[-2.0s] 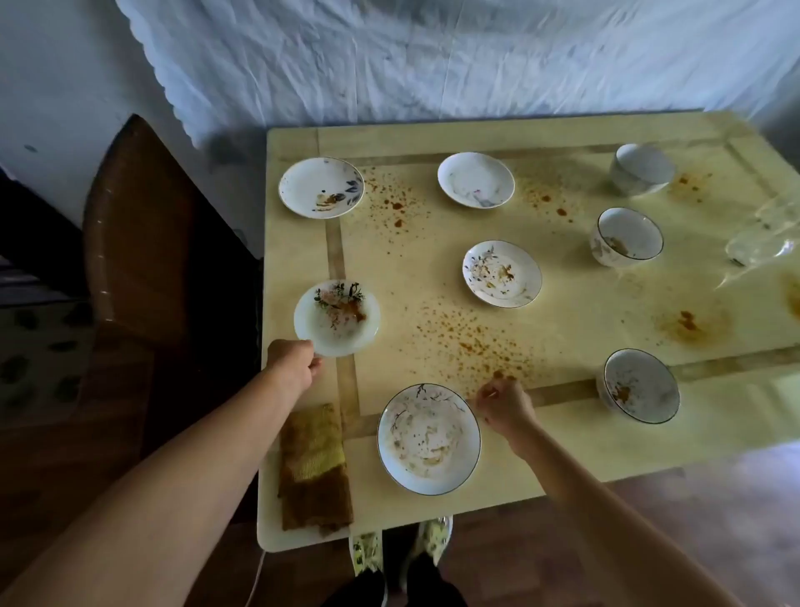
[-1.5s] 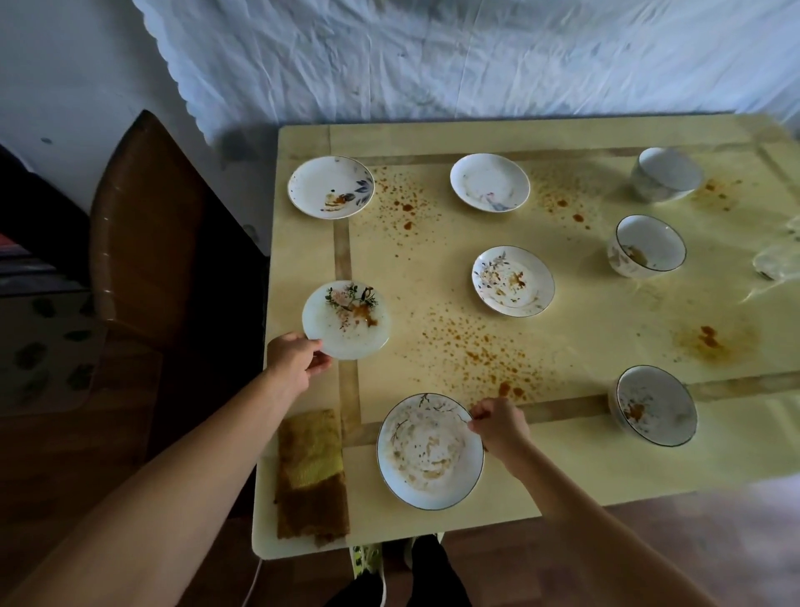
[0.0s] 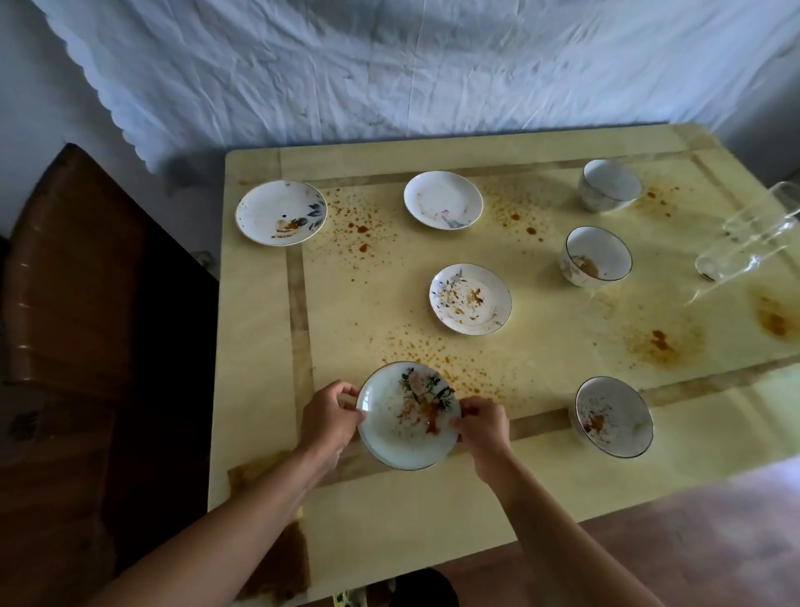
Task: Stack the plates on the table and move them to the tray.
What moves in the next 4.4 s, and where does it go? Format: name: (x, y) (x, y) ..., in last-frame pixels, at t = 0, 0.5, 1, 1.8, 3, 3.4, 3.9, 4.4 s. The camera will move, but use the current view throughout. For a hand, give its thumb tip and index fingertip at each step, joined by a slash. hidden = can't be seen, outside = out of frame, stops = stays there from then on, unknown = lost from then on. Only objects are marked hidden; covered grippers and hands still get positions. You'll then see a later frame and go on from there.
pale green plate with dark sprig pattern: (409, 414) (472, 303) (474, 294) (477, 291) outside outside hidden hidden
white dark-rimmed plate: (409, 417) (474, 302) (477, 294) hidden hidden hidden hidden hidden
left hand: (365, 412)/(363, 397) (433, 298)/(432, 283) (438, 290)/(442, 276) (441, 288)/(437, 271) outside/(739, 581) outside unknown
right hand: (461, 429)/(447, 416) (515, 315)/(505, 302) (515, 295)/(507, 286) (513, 308)/(504, 297) outside outside unknown

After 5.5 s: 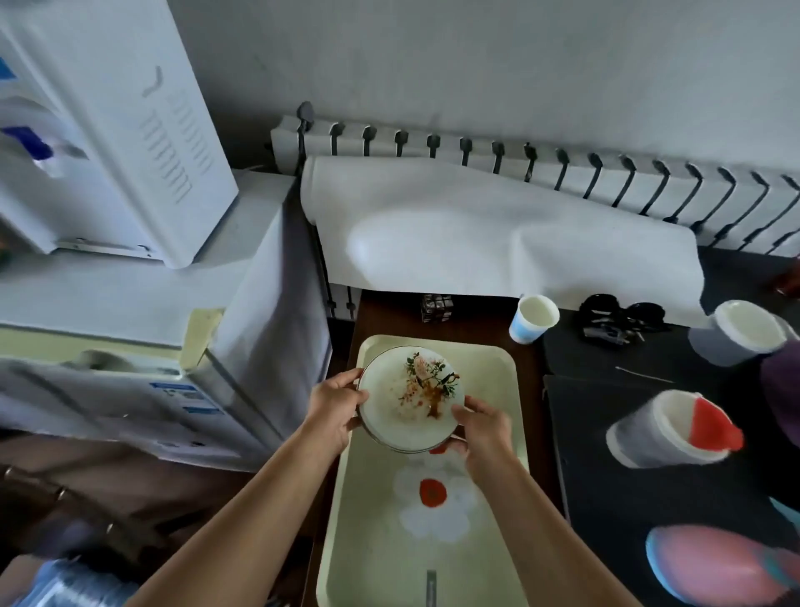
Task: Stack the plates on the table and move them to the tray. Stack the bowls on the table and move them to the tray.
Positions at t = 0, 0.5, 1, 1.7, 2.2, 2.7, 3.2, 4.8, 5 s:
pale green plate with dark sprig pattern: (410, 398) (412, 377) (408, 377) (413, 381) (413, 381) (413, 381) hidden hidden hidden
left hand: (366, 394)/(361, 371) (368, 378)/(364, 359) (361, 381)/(364, 362) (329, 440)/(343, 430) outside unknown
right hand: (452, 410)/(452, 399) (449, 386)/(451, 377) (447, 389)/(445, 383) (491, 435)/(461, 442) outside outside unknown

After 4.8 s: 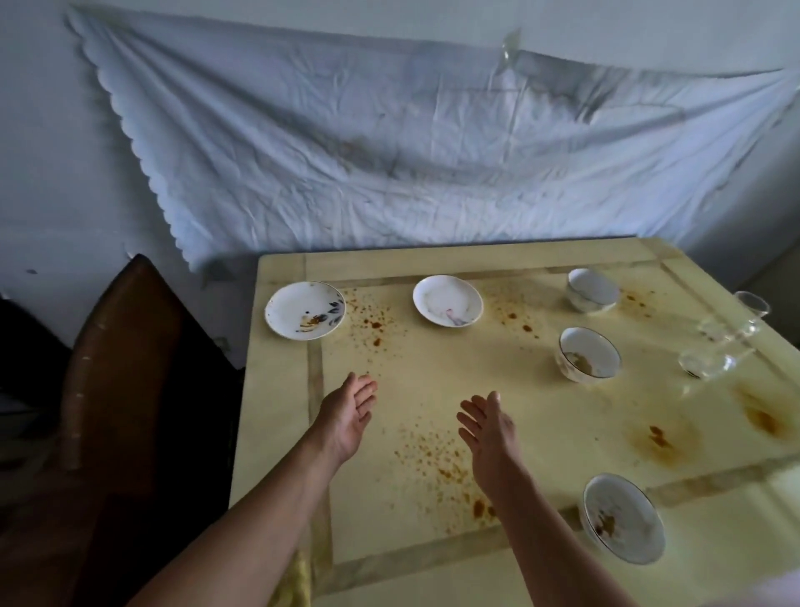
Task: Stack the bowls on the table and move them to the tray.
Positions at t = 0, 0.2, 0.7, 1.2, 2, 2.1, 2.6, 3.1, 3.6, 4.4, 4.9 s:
white plate with blue and pink motif: (448, 300) (448, 300) (448, 300) (446, 299) (329, 309) (322, 313) (316, 312) (314, 310) (346, 296) (507, 413) outside
left hand: (354, 375)/(373, 378) (330, 357)/(346, 361) (307, 327)/(307, 331) (308, 328)/(310, 326) (308, 335)/(297, 331) (297, 335)/(294, 332) (293, 330)/(278, 325) (290, 329)/(280, 318) (317, 312)/(306, 298) (454, 409)/(456, 378) outside
right hand: (491, 395)/(466, 400) (468, 363)/(447, 372) (444, 324)/(442, 331) (443, 319)/(445, 325) (367, 313)/(361, 300) (358, 311)/(352, 299) (350, 313)/(346, 301) (353, 310)/(347, 310) (384, 307)/(379, 292) (552, 481)/(558, 445) outside

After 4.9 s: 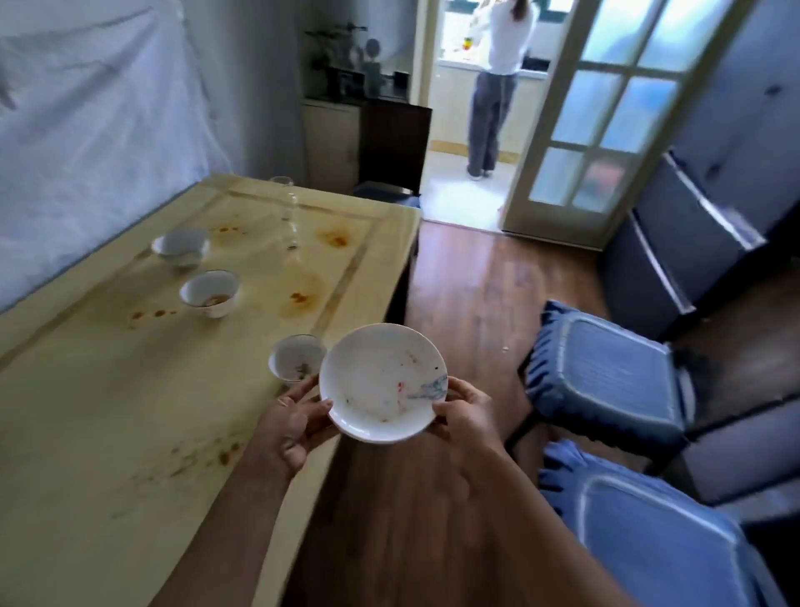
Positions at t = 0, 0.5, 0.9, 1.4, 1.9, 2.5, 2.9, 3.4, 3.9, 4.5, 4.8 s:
white plate with blue and pink motif: (382, 383) (613, 470) outside outside outside hidden outside outside outside stops
left hand: (337, 404)/(331, 372) (556, 472)/(560, 434) (706, 571)/(715, 535) outside outside outside outside outside outside outside outside
right hand: (434, 417)/(424, 383) (657, 531)/(663, 493) outside outside unknown

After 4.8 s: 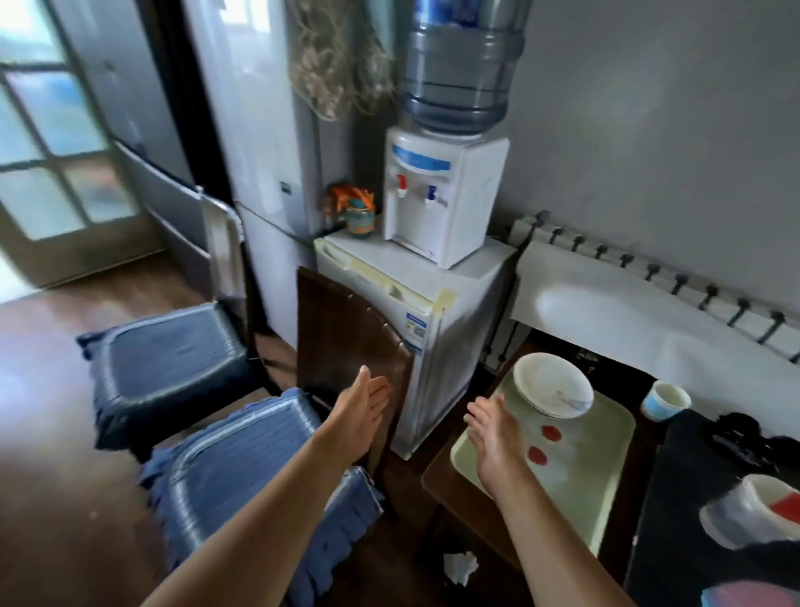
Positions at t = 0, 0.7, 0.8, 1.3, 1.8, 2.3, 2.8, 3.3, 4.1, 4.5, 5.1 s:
left hand: (365, 369)/(387, 380) outside outside outside unknown
right hand: (493, 394)/(473, 401) (126, 403)/(120, 416) (34, 423)/(31, 439) outside outside outside outside unknown

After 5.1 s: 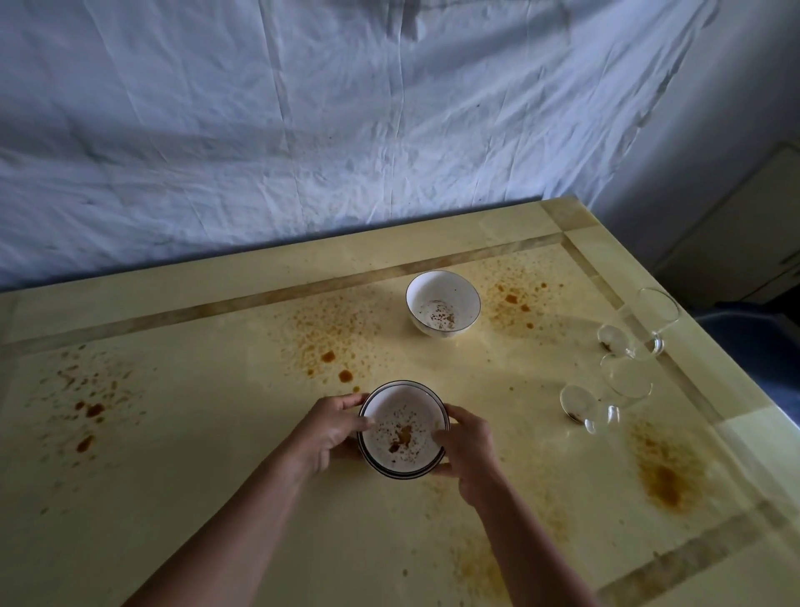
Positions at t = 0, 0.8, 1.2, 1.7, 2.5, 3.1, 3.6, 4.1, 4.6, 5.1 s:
white dark-rimmed bowl with brown specks: (404, 428) (399, 416) (404, 354) (400, 425) (407, 434) (408, 438) (439, 491) outside hidden hidden
white dark-rimmed bowl with sauce smear: (404, 433) (399, 419) (404, 359) (400, 432) (408, 442) (408, 444) (438, 505) outside hidden hidden
white thin-rimmed bowl: (442, 303) (443, 305) (418, 369) (404, 443) (409, 446) (407, 446) (436, 494) outside hidden hidden
left hand: (375, 424)/(367, 397) (366, 432)/(380, 391) (370, 374)/(369, 331) (358, 435)/(360, 389) (365, 445)/(363, 396) (378, 434)/(379, 403) (389, 466)/(411, 434) outside unknown
right hand: (436, 439)/(429, 405) (449, 333)/(459, 322) (446, 390)/(451, 364) (429, 464)/(425, 432) (443, 476)/(425, 436) (443, 438)/(428, 424) (489, 508)/(468, 484) outside unknown

